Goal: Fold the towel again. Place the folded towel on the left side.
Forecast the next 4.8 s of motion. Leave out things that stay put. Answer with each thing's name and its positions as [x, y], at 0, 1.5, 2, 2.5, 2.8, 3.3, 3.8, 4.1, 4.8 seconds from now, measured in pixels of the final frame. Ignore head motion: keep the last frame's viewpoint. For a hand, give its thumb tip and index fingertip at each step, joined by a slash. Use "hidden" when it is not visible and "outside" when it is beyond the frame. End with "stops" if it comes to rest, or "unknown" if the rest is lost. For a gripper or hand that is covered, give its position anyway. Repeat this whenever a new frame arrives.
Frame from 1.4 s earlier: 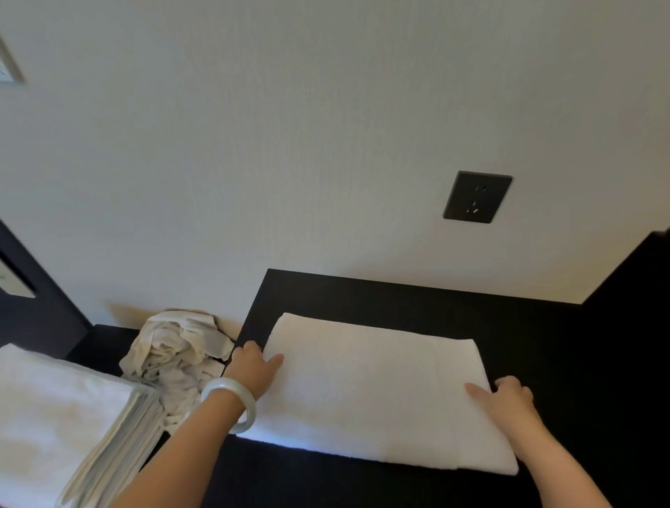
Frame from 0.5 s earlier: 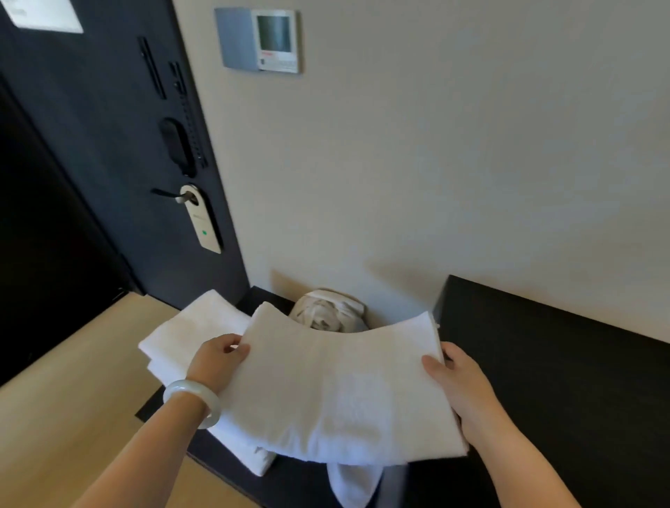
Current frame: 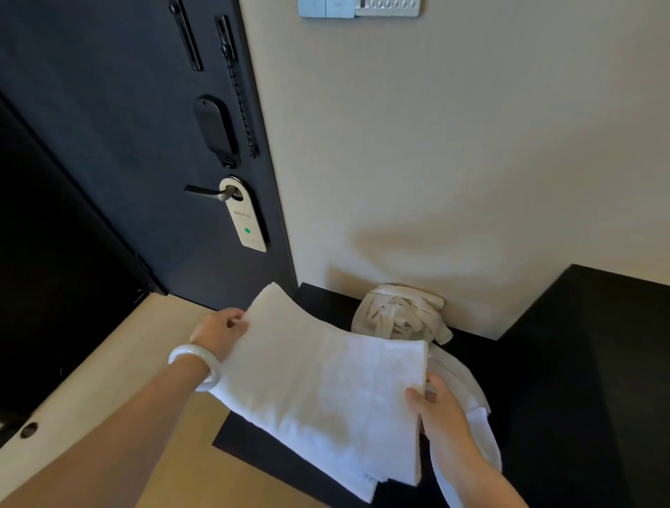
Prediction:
white folded towel: [322, 390] [425, 372] stops
bunch of crumpled white towels: [406, 319] [406, 319] [411, 331] [410, 345] [429, 339] [666, 246] outside outside outside
left hand: [244, 321]/[250, 322] [326, 381]/[315, 342] [403, 332]/[385, 300] [407, 340]/[388, 310] [426, 334]/[420, 311] outside/[669, 172] outside outside outside
right hand: [408, 395]/[410, 380] [360, 399]/[373, 367] [426, 344]/[436, 340] [436, 327]/[437, 340] [447, 319]/[437, 322] outside outside outside outside

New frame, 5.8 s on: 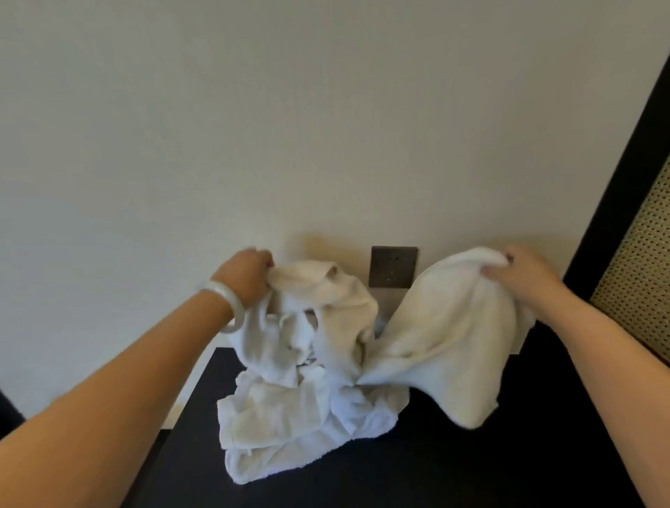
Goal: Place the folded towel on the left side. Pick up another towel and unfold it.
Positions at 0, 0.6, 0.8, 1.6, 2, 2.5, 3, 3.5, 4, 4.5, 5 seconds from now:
bunch of crumpled white towels: [351, 390] [352, 412] stops
off-white hand towel: [314, 309] [324, 361] [342, 281] [349, 389] [343, 383] [338, 339] [341, 391] [347, 370] [326, 402] [331, 391] [334, 407]
left hand: [264, 275]/[270, 269] [305, 326]/[324, 331] [295, 263]/[301, 259] [278, 421]/[272, 418] [275, 333]/[282, 333] [228, 283]/[228, 285] [233, 338]/[231, 345] [282, 293]/[282, 305] [328, 398]/[328, 415] [359, 402]/[359, 408] [381, 424]/[374, 429]
right hand: [479, 271]/[490, 273] [354, 379]/[355, 360] [403, 290]/[417, 278] [429, 412]/[429, 399] [408, 393]/[409, 386] [428, 313]/[430, 309] [475, 445]/[469, 419] [441, 295]/[435, 304] [379, 398]/[378, 404] [368, 413]/[365, 404] [404, 449]/[398, 437]

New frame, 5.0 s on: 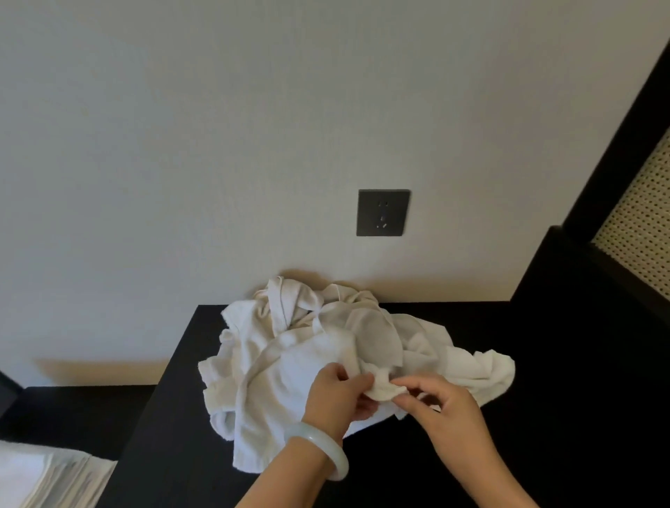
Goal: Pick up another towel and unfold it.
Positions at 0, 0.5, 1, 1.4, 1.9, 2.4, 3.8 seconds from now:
off-white hand towel: [319, 361] [352, 388] [359, 386] [375, 374] [392, 389] [377, 365] [274, 325]
left hand: [369, 376]/[362, 381] [341, 364]/[330, 320] [357, 324]/[345, 323] [323, 292]/[318, 296] [368, 316]/[351, 323] [225, 189]/[223, 206] outside
right hand: [392, 400]/[386, 389] [454, 382]/[443, 375] [458, 381]/[463, 381] [489, 356]/[495, 357] [500, 397]/[500, 379] [517, 346]/[493, 333] [548, 262]/[543, 229]

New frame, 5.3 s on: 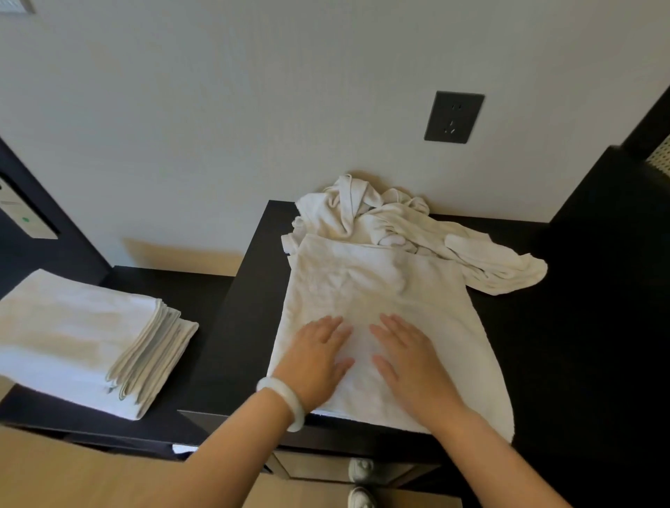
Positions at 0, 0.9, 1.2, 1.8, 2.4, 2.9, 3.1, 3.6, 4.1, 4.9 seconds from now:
off-white hand towel: [382, 330] [383, 355] [383, 355] [383, 355] [383, 355] [383, 355] [383, 355] [380, 353] [382, 338] [381, 336]
left hand: [356, 353]/[351, 322] [321, 316]/[311, 285] [364, 310]/[363, 279] [350, 290]/[347, 262] [330, 311]/[322, 282] [326, 353]/[318, 326] [326, 350]/[307, 321] [321, 362]/[309, 324] [344, 367]/[337, 338] [290, 361]/[283, 354]
right hand: [378, 357]/[374, 336] [439, 322]/[462, 301] [360, 307]/[363, 287] [398, 297]/[403, 271] [424, 316]/[434, 289] [443, 351]/[458, 323] [443, 350]/[468, 324] [444, 365]/[460, 330] [414, 366]/[422, 327] [450, 425]/[451, 386]

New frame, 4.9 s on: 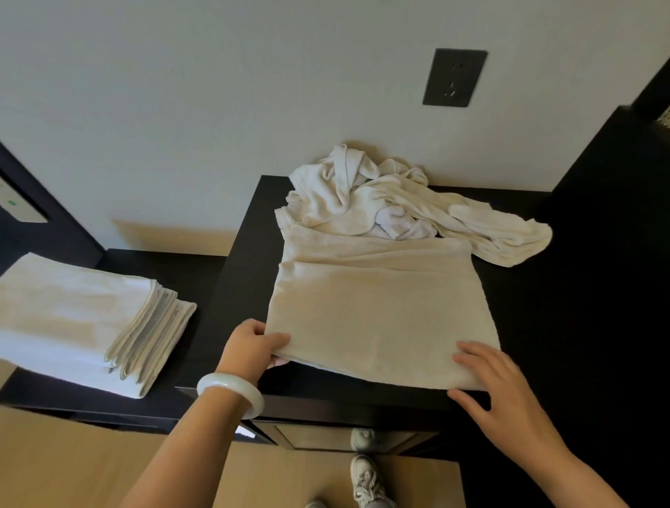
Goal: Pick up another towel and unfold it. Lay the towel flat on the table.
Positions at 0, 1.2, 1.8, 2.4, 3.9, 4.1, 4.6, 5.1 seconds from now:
off-white hand towel: [379, 309] [383, 327] [384, 313] stops
left hand: [287, 336]/[280, 330] [265, 336]/[260, 342] [298, 258]/[293, 274] [297, 251]/[289, 264] [441, 338]/[445, 302] [438, 337]/[443, 304] [355, 303]/[351, 269] [282, 298]/[274, 297]
right hand: [449, 394]/[450, 356] [490, 336]/[472, 336] [469, 282]/[469, 292] [474, 278]/[483, 286] [502, 377]/[507, 377] [456, 311]/[460, 287] [408, 292]/[418, 262] [314, 282]/[309, 257]

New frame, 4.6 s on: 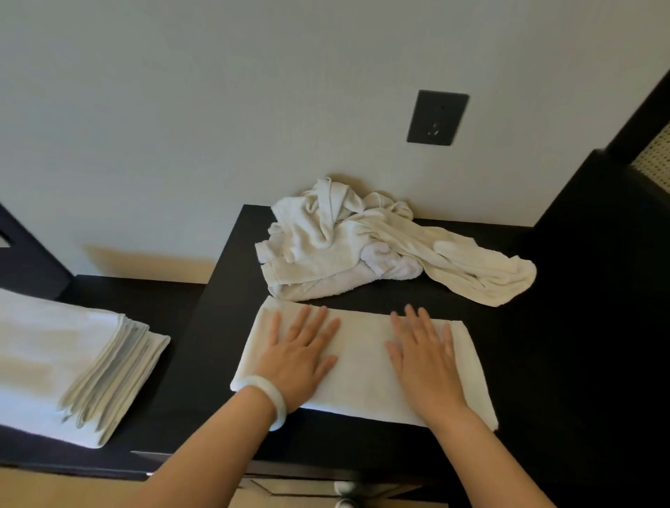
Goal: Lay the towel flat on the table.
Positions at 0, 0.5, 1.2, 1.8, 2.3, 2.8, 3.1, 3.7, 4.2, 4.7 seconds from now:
off-white hand towel: [364, 364] [364, 364] [364, 364] [364, 364] [364, 364] [372, 363] [350, 354] [55, 348] outside outside
left hand: [337, 352]/[334, 310] [259, 343]/[250, 341] [249, 354]/[245, 330] [310, 348]/[308, 306] [314, 348]/[308, 307] [267, 343]/[245, 328] [246, 336]/[251, 332] [4, 351]/[13, 348] outside outside
right hand: [394, 336]/[403, 303] [293, 327]/[289, 297] [266, 324]/[263, 295] [432, 343]/[453, 312] [436, 351]/[455, 318] [458, 360]/[469, 363] [421, 329]/[417, 325] [203, 286]/[198, 282] [80, 312]/[80, 307] [62, 320]/[65, 314]

